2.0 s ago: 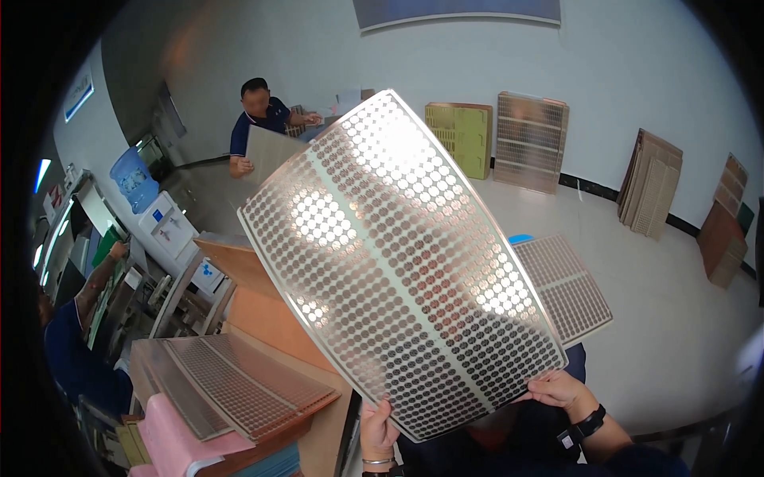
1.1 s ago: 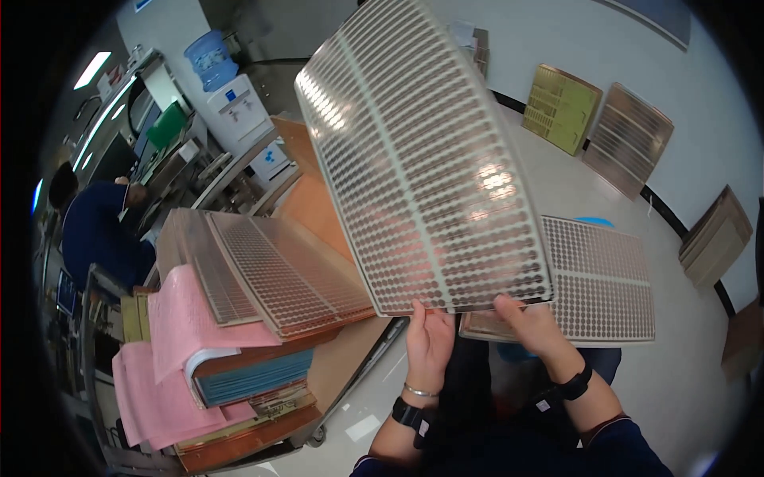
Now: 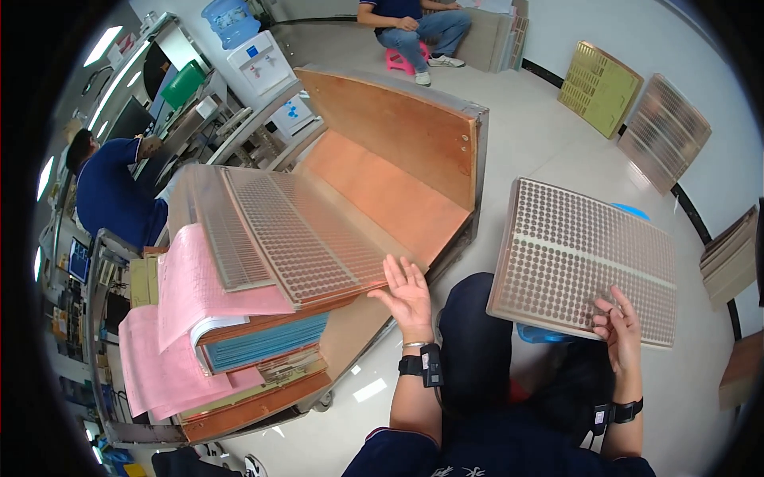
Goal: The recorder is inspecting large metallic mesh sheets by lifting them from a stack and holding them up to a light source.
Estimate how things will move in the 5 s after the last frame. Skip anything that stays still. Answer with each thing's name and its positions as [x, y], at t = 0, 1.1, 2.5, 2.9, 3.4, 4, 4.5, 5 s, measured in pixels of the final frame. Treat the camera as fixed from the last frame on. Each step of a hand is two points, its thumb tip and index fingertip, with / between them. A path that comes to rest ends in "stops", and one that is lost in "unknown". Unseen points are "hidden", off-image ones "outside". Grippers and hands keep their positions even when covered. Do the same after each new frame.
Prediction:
copper dotted mesh sheet: [591, 260] [623, 258] [662, 239] [683, 247] [652, 277] [666, 298] [646, 325] [623, 279]
left hand: [367, 294]/[387, 259] [505, 277]/[505, 258] [541, 298]/[537, 261] [484, 264]/[524, 248] [460, 272]/[472, 263] [409, 264]/[422, 253] [480, 288]/[494, 271] [475, 280]/[486, 259]
right hand: [615, 308]/[613, 289] [665, 341]/[670, 332] [687, 336]/[675, 311] [655, 333]/[652, 309] [703, 345]/[702, 323] [691, 350]/[690, 330] [701, 330]/[699, 318] [695, 362]/[694, 342]

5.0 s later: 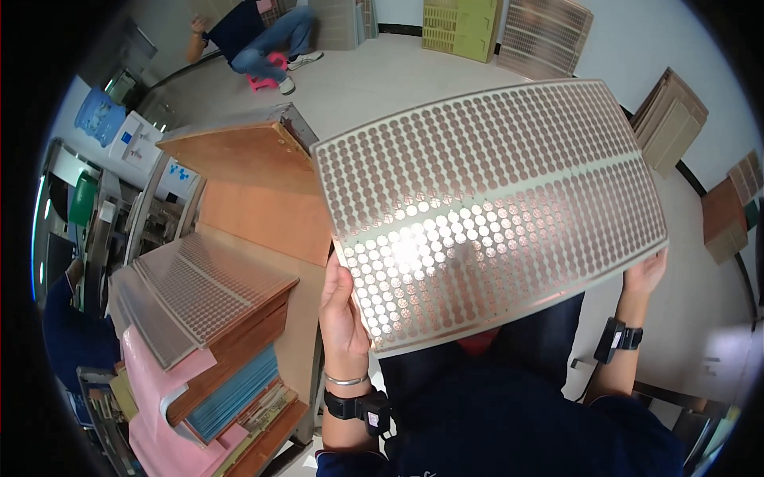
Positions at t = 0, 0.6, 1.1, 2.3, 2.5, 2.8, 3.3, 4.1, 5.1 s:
copper dotted mesh sheet: [495, 197] [467, 153] [493, 115] [188, 272] [206, 275] stops
copper dotted mesh sheet: [495, 187] [495, 187] [495, 187] [495, 187] [495, 187] [497, 188] [501, 179] [526, 220] [476, 123]
left hand: [345, 266]/[353, 239] [291, 290]/[290, 266] [288, 303]/[287, 282] [266, 285]/[258, 264] [291, 280]/[291, 258] [376, 238]/[376, 228] [364, 249]/[365, 226] [296, 254]/[299, 242] [419, 255]/[414, 221]
right hand: [663, 242]/[652, 221] [624, 235]/[616, 210] [608, 239]/[599, 203] [604, 222]/[598, 191] [622, 214]/[622, 197] [610, 225]/[618, 213] [627, 228]/[626, 219] [657, 238]/[653, 231] [598, 224]/[589, 199]

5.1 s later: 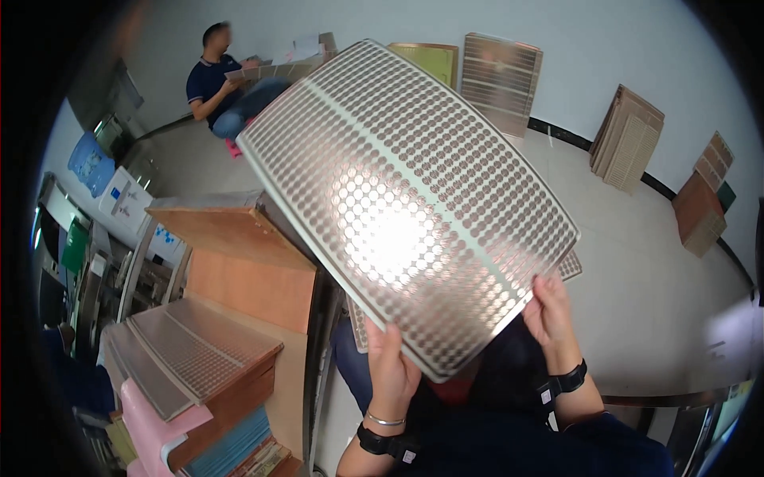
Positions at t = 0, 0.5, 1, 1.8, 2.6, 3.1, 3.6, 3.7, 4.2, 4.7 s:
copper dotted mesh sheet: [424, 197] [380, 222] [382, 234] [438, 222] [448, 282] [472, 303] [457, 278] [439, 266] [421, 271] [419, 247]
left hand: [379, 321]/[375, 291] [329, 328]/[328, 305] [322, 332]/[319, 309] [322, 338]/[328, 322] [265, 362]/[263, 347] [300, 358]/[283, 338] [331, 339]/[338, 317] [323, 338]/[327, 314] [306, 356]/[299, 332] [299, 367]/[293, 344]
right hand: [546, 270]/[537, 248] [550, 270]/[531, 267] [555, 280]/[530, 279] [560, 261]/[545, 238] [596, 253]/[591, 242] [619, 232]/[612, 213] [609, 259]/[597, 246] [611, 259]/[594, 245] [596, 265]/[585, 247] [567, 277]/[562, 241]

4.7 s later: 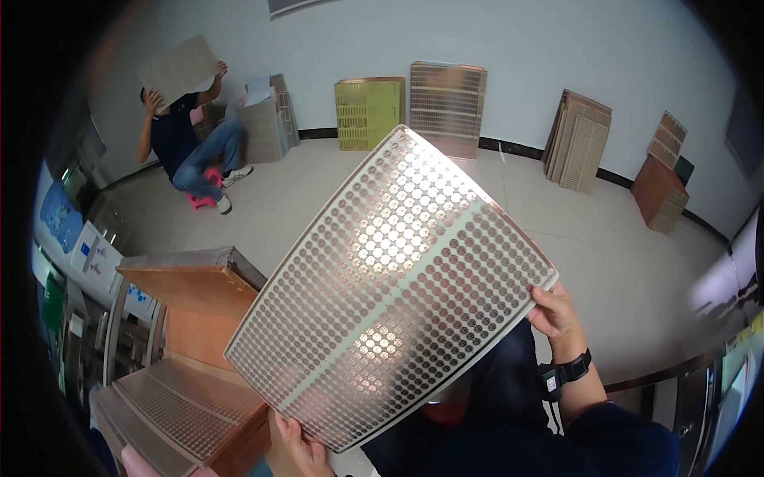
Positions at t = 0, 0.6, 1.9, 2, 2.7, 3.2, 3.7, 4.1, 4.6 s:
copper dotted mesh sheet: [392, 292] [286, 274] [185, 418] stops
copper dotted mesh sheet: [493, 250] [493, 250] [436, 279] [436, 279] [428, 276] [453, 281] [444, 296] [438, 357] [377, 319]
left hand: [294, 421]/[283, 399] [279, 418]/[285, 399] [330, 355]/[329, 346] [331, 354]/[328, 345] [307, 372]/[304, 353] [289, 389]/[289, 370] [272, 395]/[279, 384] [260, 376]/[249, 358] [255, 392]/[265, 367]
right hand: [535, 290]/[525, 257] [526, 276]/[493, 233] [540, 276]/[549, 262] [539, 277]/[549, 262] [577, 266]/[568, 264] [580, 269]/[566, 262] [575, 274]/[565, 263] [590, 249]/[583, 240] [547, 263]/[527, 265]

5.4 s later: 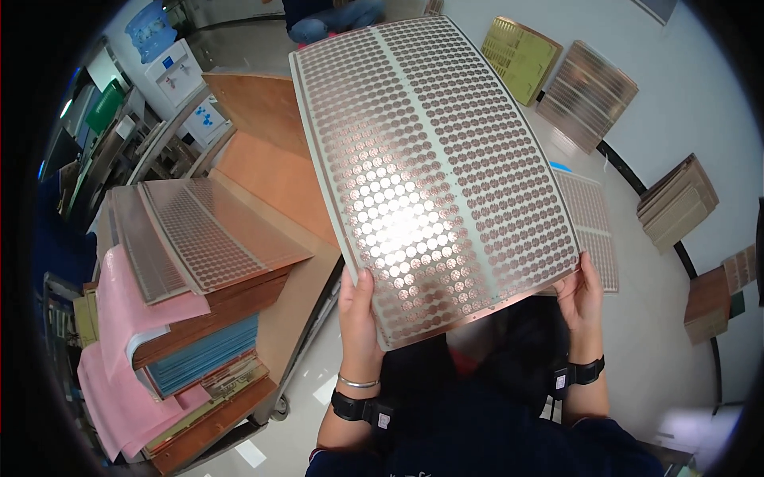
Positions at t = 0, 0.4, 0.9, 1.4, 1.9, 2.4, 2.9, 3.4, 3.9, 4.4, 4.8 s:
copper dotted mesh sheet: [439, 161] [434, 179] [461, 194] [520, 143] [506, 187] [588, 164] [681, 160] [662, 142] [561, 134] [216, 153] [220, 212]
left hand: [363, 271]/[368, 248] [362, 270]/[365, 246] [357, 267]/[348, 236] [413, 266]/[415, 238] [327, 266]/[334, 243] [318, 268]/[321, 245] [305, 276]/[306, 256] [300, 281]/[296, 260] [298, 274]/[308, 255] [305, 222]/[305, 217] [286, 260]/[285, 233]
right hand: [587, 253]/[569, 242] [589, 258]/[570, 245] [586, 262]/[567, 247] [535, 283]/[529, 245] [638, 259]/[633, 240] [631, 260]/[623, 240] [615, 270]/[607, 252] [607, 274]/[606, 257] [620, 259]/[615, 233] [617, 260]/[611, 226] [619, 262]/[620, 240]

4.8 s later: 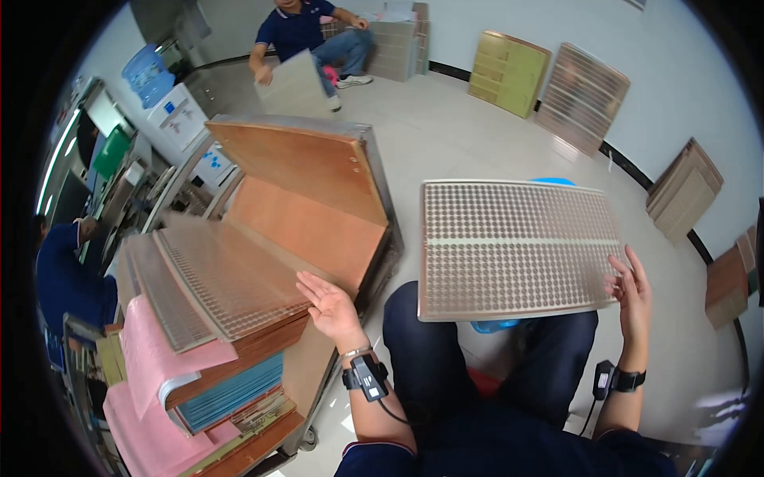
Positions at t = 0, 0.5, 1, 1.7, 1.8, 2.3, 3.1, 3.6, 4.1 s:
copper dotted mesh sheet: [523, 242] [532, 243] [574, 205] [637, 164] [636, 166] [618, 197] [608, 228] [573, 232] [546, 234]
left hand: [305, 301]/[302, 275] [424, 269]/[415, 253] [424, 239]/[414, 205] [389, 204]/[363, 162] [384, 207]/[358, 166] [368, 231]/[356, 200] [374, 254]/[374, 238] [389, 275]/[379, 250] [379, 264]/[386, 251]
right hand: [627, 272]/[628, 249] [615, 285]/[623, 274] [671, 266]/[666, 257] [724, 273]/[723, 256] [723, 272]/[722, 255] [700, 275]/[700, 257] [685, 292]/[684, 272] [675, 284]/[671, 272] [679, 282]/[679, 265]

